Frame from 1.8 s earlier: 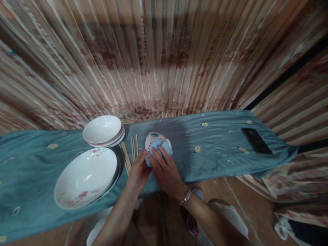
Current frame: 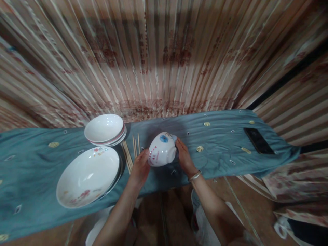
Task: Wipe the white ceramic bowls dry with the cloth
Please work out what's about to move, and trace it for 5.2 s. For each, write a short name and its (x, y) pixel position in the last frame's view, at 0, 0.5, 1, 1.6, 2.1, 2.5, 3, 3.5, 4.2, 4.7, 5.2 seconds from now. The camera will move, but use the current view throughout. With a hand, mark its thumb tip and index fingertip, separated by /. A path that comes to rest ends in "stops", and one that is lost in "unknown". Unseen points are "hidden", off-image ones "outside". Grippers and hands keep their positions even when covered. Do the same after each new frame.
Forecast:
small white patterned ceramic bowl: (162, 150) (156, 150) (154, 150) (153, 150) (154, 149) (157, 150) (158, 150) (157, 150) (157, 148) (158, 146) (164, 144)
light blue cloth: (175, 139) (171, 146) (169, 149) (170, 149) (169, 141) (166, 140) (168, 139) (172, 144) (169, 160) (164, 156) (162, 151)
left hand: (151, 150)/(153, 151) (144, 147)/(147, 145) (142, 147)/(145, 141) (142, 148)/(146, 140) (145, 148)/(150, 143) (150, 148)/(151, 148) (150, 148)/(149, 149) (147, 148)/(147, 147) (146, 147)/(147, 140) (148, 148)/(151, 141) (154, 149)/(155, 149)
right hand: (176, 140)/(171, 137) (172, 145)/(169, 140) (163, 159)/(170, 146) (157, 166)/(161, 149) (159, 157)/(158, 144) (164, 148)/(160, 138) (171, 139)/(165, 135) (174, 147)/(172, 139) (160, 173)/(170, 155) (156, 177)/(155, 159) (163, 164)/(153, 152)

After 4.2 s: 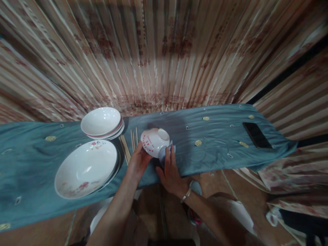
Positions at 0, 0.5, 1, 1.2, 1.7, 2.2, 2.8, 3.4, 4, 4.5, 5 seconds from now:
small white patterned ceramic bowl: (155, 142) (156, 140) (162, 137) (165, 137) (163, 147) (166, 145) (165, 143) (159, 145) (154, 144) (154, 141) (156, 139)
light blue cloth: (167, 153) (162, 150) (160, 144) (158, 148) (158, 142) (173, 131) (178, 132) (175, 136) (169, 147) (162, 152) (160, 148)
left hand: (144, 141)/(145, 134) (146, 141)/(149, 135) (152, 142)/(153, 143) (154, 143)/(156, 142) (157, 146)/(160, 144) (157, 146)/(161, 145) (153, 144)/(156, 144) (146, 141)/(149, 141) (142, 139)/(147, 135) (142, 139)/(145, 132) (145, 142)/(150, 139)
right hand: (158, 166)/(168, 148) (154, 170)/(153, 153) (161, 157)/(150, 146) (162, 152)/(156, 138) (163, 141)/(155, 131) (175, 129)/(168, 124) (179, 132)/(173, 127) (176, 137)/(172, 132) (167, 153)/(171, 141) (162, 164)/(162, 150) (158, 162)/(148, 152)

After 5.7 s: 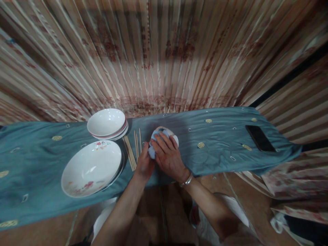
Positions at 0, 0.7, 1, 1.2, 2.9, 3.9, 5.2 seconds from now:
small white patterned ceramic bowl: (164, 139) (165, 147) (167, 149) (169, 150) (160, 145) (162, 141) (165, 140)
light blue cloth: (157, 144) (162, 138) (162, 139) (167, 136) (177, 141) (170, 144) (179, 143)
left hand: (149, 141)/(155, 141) (162, 146)/(163, 142) (165, 148)/(166, 143) (166, 149)/(167, 144) (148, 142)/(151, 137) (154, 140)/(158, 137) (155, 141)/(155, 141)
right hand: (156, 153)/(150, 141) (166, 141)/(161, 131) (164, 142)/(160, 132) (168, 137)/(163, 131) (178, 144)/(173, 136) (171, 150)/(175, 134) (180, 140)/(176, 142)

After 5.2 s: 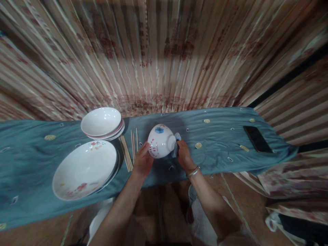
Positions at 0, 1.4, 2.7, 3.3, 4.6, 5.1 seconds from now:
light blue cloth: (176, 144) (171, 143) (179, 144) (174, 145) (170, 142) (171, 145)
left hand: (151, 142)/(152, 142) (152, 142)/(154, 139) (158, 146)/(159, 142) (148, 141)/(151, 135) stops
right hand: (177, 140)/(173, 142) (168, 147)/(177, 132) (180, 137)/(178, 136) (176, 141)/(171, 143) (170, 147)/(171, 134) (175, 142)/(176, 130)

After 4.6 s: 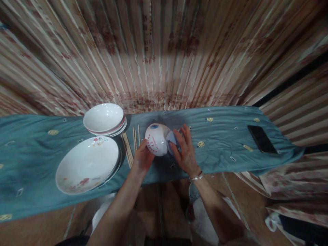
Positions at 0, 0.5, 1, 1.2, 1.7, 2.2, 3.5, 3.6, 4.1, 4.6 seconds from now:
small white patterned ceramic bowl: (158, 139) (158, 139) (158, 138) (160, 137) (160, 137) (160, 138) (163, 138) (163, 138) (171, 136) (171, 144)
light blue cloth: (172, 139) (174, 142) (169, 139) (170, 138) (172, 136) (172, 141) (176, 141) (175, 141) (169, 141) (176, 130)
left hand: (148, 138)/(152, 133) (148, 137)/(152, 133) (148, 136)/(152, 131) (150, 136)/(151, 132) (150, 136)/(152, 132) (150, 137)/(151, 133) (153, 137)/(154, 135) (153, 137)/(154, 135) (162, 144)/(163, 140) (165, 147)/(166, 142)
right hand: (173, 145)/(173, 131) (177, 139)/(178, 128) (171, 148)/(164, 136) (173, 145)/(166, 133) (174, 144)/(171, 133) (177, 150)/(169, 139) (179, 148)/(173, 138) (179, 149)/(172, 140) (166, 153)/(159, 141) (176, 134)/(170, 126)

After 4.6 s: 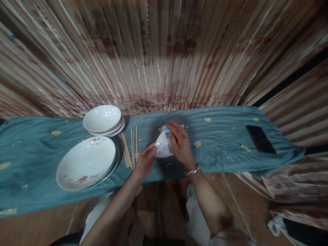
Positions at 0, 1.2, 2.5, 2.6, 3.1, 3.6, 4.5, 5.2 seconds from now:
small white patterned ceramic bowl: (165, 144) (154, 140) (171, 137) (169, 137) (162, 139) (162, 138) (158, 139) (165, 148)
light blue cloth: (170, 131) (165, 146) (186, 153) (184, 153) (184, 145) (159, 158) (168, 144) (173, 139)
left hand: (158, 146)/(160, 142) (144, 140)/(148, 133) (153, 139)/(154, 136) (158, 143)/(162, 139) (157, 145)/(159, 140) (159, 146)/(158, 144) (154, 144)/(155, 141) (159, 152)/(161, 147)
right hand: (170, 134)/(164, 126) (156, 158)/(167, 141) (183, 141)/(182, 147) (181, 141)/(180, 147) (185, 138)/(179, 141) (157, 165)/(154, 149) (169, 148)/(173, 137) (177, 141)/(176, 132)

